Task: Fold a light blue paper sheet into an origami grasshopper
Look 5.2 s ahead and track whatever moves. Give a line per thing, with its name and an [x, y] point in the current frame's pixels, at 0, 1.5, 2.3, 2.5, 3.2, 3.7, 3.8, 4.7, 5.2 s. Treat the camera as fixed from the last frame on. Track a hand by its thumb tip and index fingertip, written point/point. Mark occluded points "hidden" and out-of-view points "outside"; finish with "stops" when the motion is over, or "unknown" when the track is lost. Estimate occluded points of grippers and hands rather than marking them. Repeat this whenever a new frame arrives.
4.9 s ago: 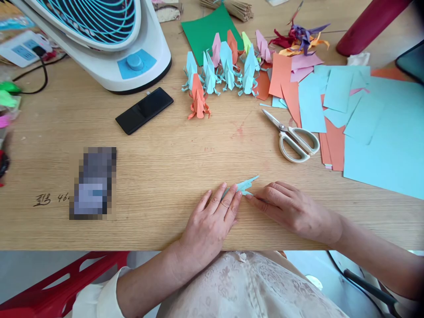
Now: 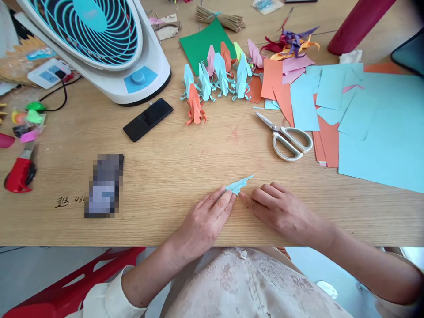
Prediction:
light blue folded paper grasshopper: [235, 186] [236, 186] [236, 186] [236, 187] [238, 191] [230, 199] [230, 200] [240, 196] [242, 188]
left hand: [226, 213]/[236, 198] [230, 209]/[237, 194] [228, 214]/[237, 194] [229, 214]/[237, 195] [236, 194]/[234, 193] [239, 199]/[230, 192] [244, 199]/[231, 190] [250, 192]/[233, 197] [236, 181]/[230, 178]
right hand: [255, 208]/[242, 199] [268, 213]/[249, 207] [255, 207]/[244, 200] [261, 210]/[245, 201] [286, 217]/[270, 206] [290, 218]/[277, 209] [273, 218]/[263, 205] [248, 196]/[249, 193] [245, 196]/[236, 182]

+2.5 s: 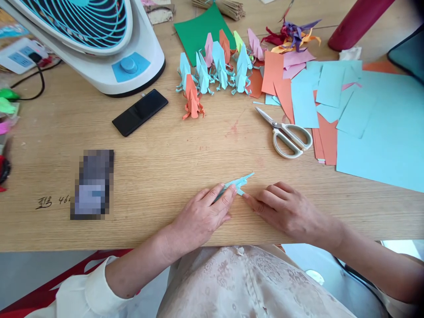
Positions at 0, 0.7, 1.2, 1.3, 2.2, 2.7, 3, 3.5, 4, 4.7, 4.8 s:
light blue folded paper grasshopper: [236, 185] [238, 189] [230, 198] [232, 199] [242, 194] [242, 186] [241, 187] [238, 185] stops
left hand: [228, 212]/[237, 193] [236, 192]/[234, 191] [240, 197]/[231, 190] [247, 199]/[232, 188] [253, 190]/[234, 195] [236, 179]/[230, 175] [241, 181]/[234, 183] [229, 182]/[236, 185] [231, 186]/[229, 186] [225, 183]/[229, 186] [228, 182]/[230, 185]
right hand: [262, 208]/[245, 199] [286, 215]/[271, 204] [292, 217]/[279, 208] [276, 217]/[265, 204] [250, 194]/[250, 191] [245, 194]/[237, 180] [245, 195]/[234, 182] [243, 189]/[234, 178] [242, 188]/[232, 181] [244, 189]/[239, 189] [243, 189]/[238, 187]

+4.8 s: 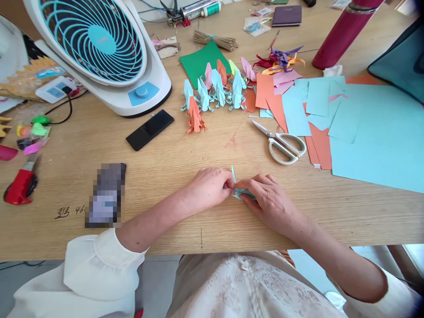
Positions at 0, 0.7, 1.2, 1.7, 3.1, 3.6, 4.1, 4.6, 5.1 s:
light blue folded paper grasshopper: [238, 191] [238, 192] [238, 191] [239, 190] [232, 191] [232, 191] [232, 194] [232, 193] [232, 199]
left hand: [228, 189]/[231, 192] [231, 192]/[231, 195] [233, 192]/[231, 194] [234, 192]/[231, 196] [223, 207]/[232, 199] [211, 211]/[224, 203] [222, 194]/[227, 196] [214, 201]/[222, 203] [193, 221]/[204, 223]
right hand: [243, 194]/[238, 193] [243, 195]/[238, 192] [243, 194]/[238, 191] [246, 191]/[238, 187] [248, 196]/[233, 199] [249, 201]/[237, 200] [246, 203]/[236, 202] [243, 205]/[234, 201] [246, 212]/[237, 216]

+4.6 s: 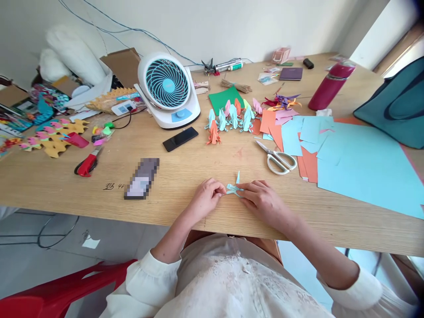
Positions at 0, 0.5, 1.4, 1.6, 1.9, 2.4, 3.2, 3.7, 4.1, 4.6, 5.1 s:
light blue folded paper grasshopper: [235, 189] [234, 192] [234, 188] [235, 190] [232, 193] [233, 197] [230, 199] [229, 199] [229, 200] [237, 237] [228, 209]
left hand: [220, 194]/[226, 196] [203, 202]/[210, 205] [231, 190]/[230, 191] [232, 192]/[228, 192] [229, 193]/[226, 195] [233, 199]/[228, 201] [232, 207]/[233, 202] [234, 206]/[231, 203] [234, 206]/[233, 204] [235, 234]/[241, 236] [237, 218]/[234, 217]
right hand: [242, 198]/[235, 195] [243, 204]/[236, 207] [239, 191]/[235, 191] [241, 193]/[238, 195] [237, 196]/[237, 197] [237, 202]/[236, 204] [235, 205]/[237, 209] [233, 204]/[237, 202] [236, 206]/[237, 206] [249, 236]/[247, 238] [242, 211]/[242, 215]

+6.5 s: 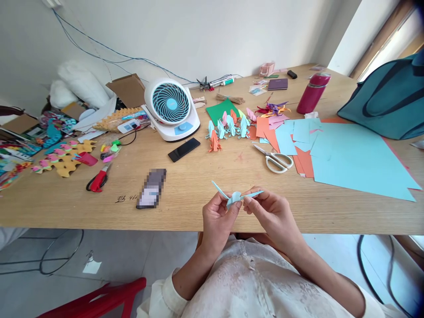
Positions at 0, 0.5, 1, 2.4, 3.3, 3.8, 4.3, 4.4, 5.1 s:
light blue folded paper grasshopper: [235, 199] [238, 198] [242, 197] [245, 205] [243, 199] [244, 199] [241, 199] stops
left hand: [242, 201]/[237, 202] [246, 200]/[242, 202] [241, 199]/[245, 200] [238, 210]/[251, 202] [244, 201]/[234, 189] [243, 202]/[241, 195] [236, 201]/[228, 186] [237, 202]/[238, 193] [236, 209]/[242, 200]
right hand: [244, 199]/[243, 205] [243, 199]/[246, 203] [246, 195]/[249, 196] [259, 208]/[259, 214] [261, 195]/[257, 191] [252, 204]/[244, 204] [249, 207]/[243, 202] stops

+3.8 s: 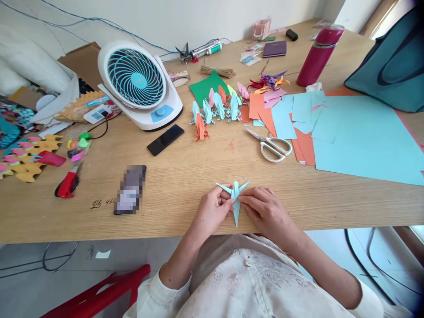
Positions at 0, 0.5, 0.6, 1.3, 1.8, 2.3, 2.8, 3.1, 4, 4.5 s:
left hand: [235, 200]/[233, 192] [227, 199]/[217, 183] [228, 200]/[229, 191] [226, 210]/[234, 198] [229, 214]/[238, 201] [233, 207]/[241, 199] [228, 204]/[238, 203] [228, 204]/[234, 204] stops
right hand: [244, 203]/[236, 204] [242, 206]/[234, 201] [242, 206]/[234, 201] [244, 208]/[232, 201] [246, 206]/[235, 200] [252, 191]/[242, 188] [246, 212]/[237, 207] [241, 209]/[234, 209] [236, 200]/[232, 202] [236, 203]/[232, 206]

